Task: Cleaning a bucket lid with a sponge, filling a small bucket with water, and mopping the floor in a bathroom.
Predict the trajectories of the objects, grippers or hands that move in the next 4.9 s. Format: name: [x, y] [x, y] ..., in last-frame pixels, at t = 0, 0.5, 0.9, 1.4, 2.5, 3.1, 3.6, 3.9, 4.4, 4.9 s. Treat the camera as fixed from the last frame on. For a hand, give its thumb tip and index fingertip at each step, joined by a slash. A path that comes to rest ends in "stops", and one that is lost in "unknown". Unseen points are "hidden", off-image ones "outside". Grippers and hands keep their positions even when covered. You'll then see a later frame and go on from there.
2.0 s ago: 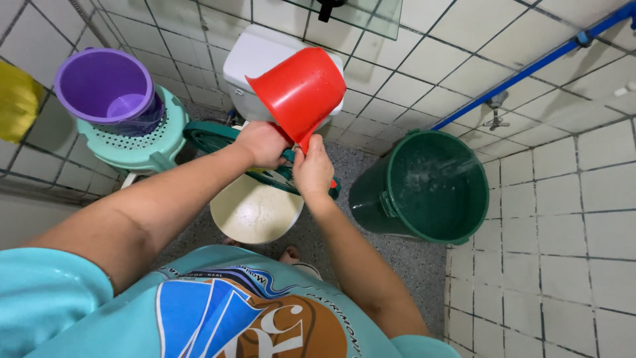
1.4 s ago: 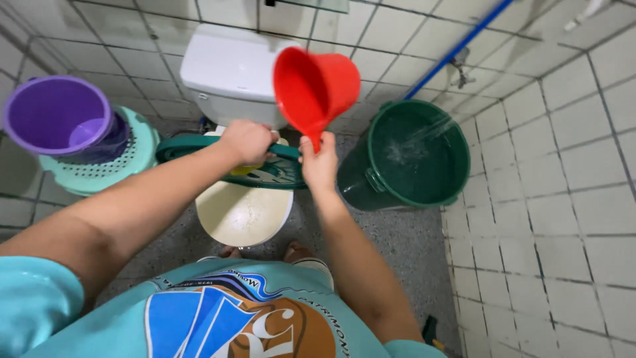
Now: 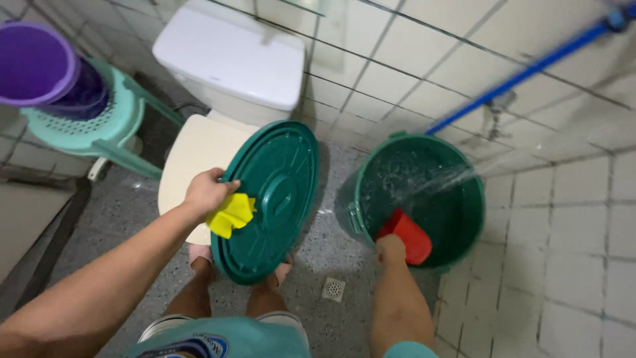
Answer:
red plastic water dipper: [406, 237] [386, 199] [379, 191] [250, 178] [138, 182] [116, 170] [123, 181] [111, 178] [138, 171] [138, 171]
round green bucket lid: [266, 202] [198, 182] [204, 182] [190, 170] stops
yellow sponge cloth: [232, 214] [149, 224] [161, 234] [165, 212] [164, 142] [199, 160] [192, 161] [179, 158] [200, 160] [200, 160]
left hand: [241, 183]/[232, 180] [127, 201]/[122, 208] [141, 220]/[134, 236] [157, 191]/[149, 205] [121, 179]/[136, 164] [91, 177]/[108, 147] [107, 198]/[101, 187] [100, 190]/[76, 180] [241, 170]/[248, 163] [382, 196]/[386, 191]
right hand: [380, 256]/[382, 254] [388, 220]/[384, 226] [378, 233]/[371, 239] [273, 227]/[278, 231] [200, 215]/[189, 224] [197, 189]/[194, 190] [195, 173]/[195, 172] [184, 171]/[184, 171] [234, 174]/[232, 168] [384, 194]/[385, 193]

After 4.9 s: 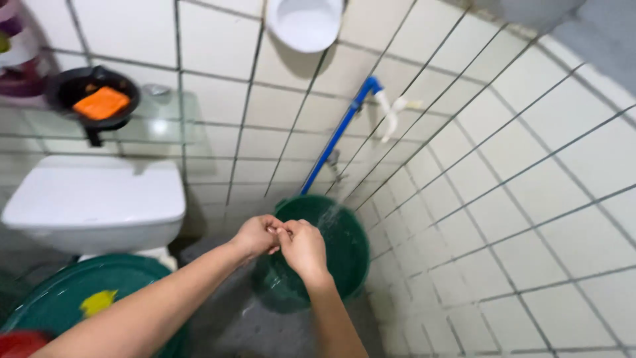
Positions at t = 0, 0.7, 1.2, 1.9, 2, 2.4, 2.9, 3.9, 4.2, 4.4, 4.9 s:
white faucet handle: [406, 103] [403, 116] [399, 108] hidden hidden hidden hidden hidden hidden hidden hidden
left hand: [281, 237]/[283, 232] [359, 199]/[361, 198] [335, 203]/[338, 201] [317, 298]/[315, 297] [329, 312]/[327, 311] outside outside outside outside outside outside
right hand: [280, 230]/[281, 230] [388, 120]/[403, 116] [395, 109]/[407, 104] [328, 274]/[322, 272] [339, 286]/[334, 283] [383, 338]/[377, 338] outside outside outside outside outside

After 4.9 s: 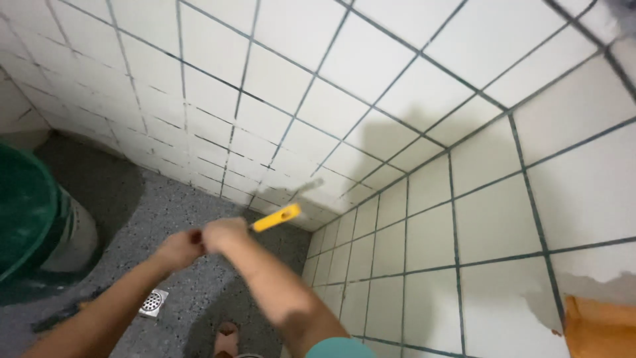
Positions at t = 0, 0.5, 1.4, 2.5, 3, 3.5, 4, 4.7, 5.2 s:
floor squeegee with yellow grip: [194, 245] outside outside outside outside hidden hidden hidden hidden
left hand: [210, 244]/[207, 238] [115, 216]/[115, 217] [42, 218]/[56, 195] outside [11, 168]/[9, 158] outside outside outside outside
right hand: [213, 246]/[214, 243] [102, 222]/[111, 222] [90, 227]/[92, 230] outside outside outside outside outside outside

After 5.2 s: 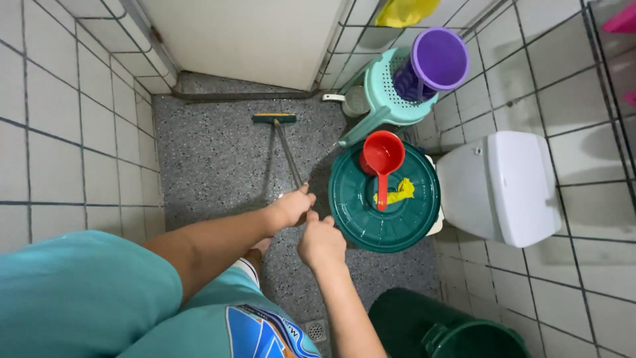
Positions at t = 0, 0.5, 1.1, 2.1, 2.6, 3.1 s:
floor squeegee with yellow grip: [298, 182] [300, 168] [304, 171] [336, 318] [312, 237] [274, 177]
left hand: [305, 207]/[307, 207] [309, 188]/[310, 188] [320, 182]/[318, 182] outside/[356, 346] [335, 265]/[333, 258] [291, 196]/[290, 194]
right hand: [311, 237]/[311, 216] [307, 213]/[309, 202] [320, 212]/[317, 212] outside [345, 299]/[338, 288] [295, 224]/[292, 212]

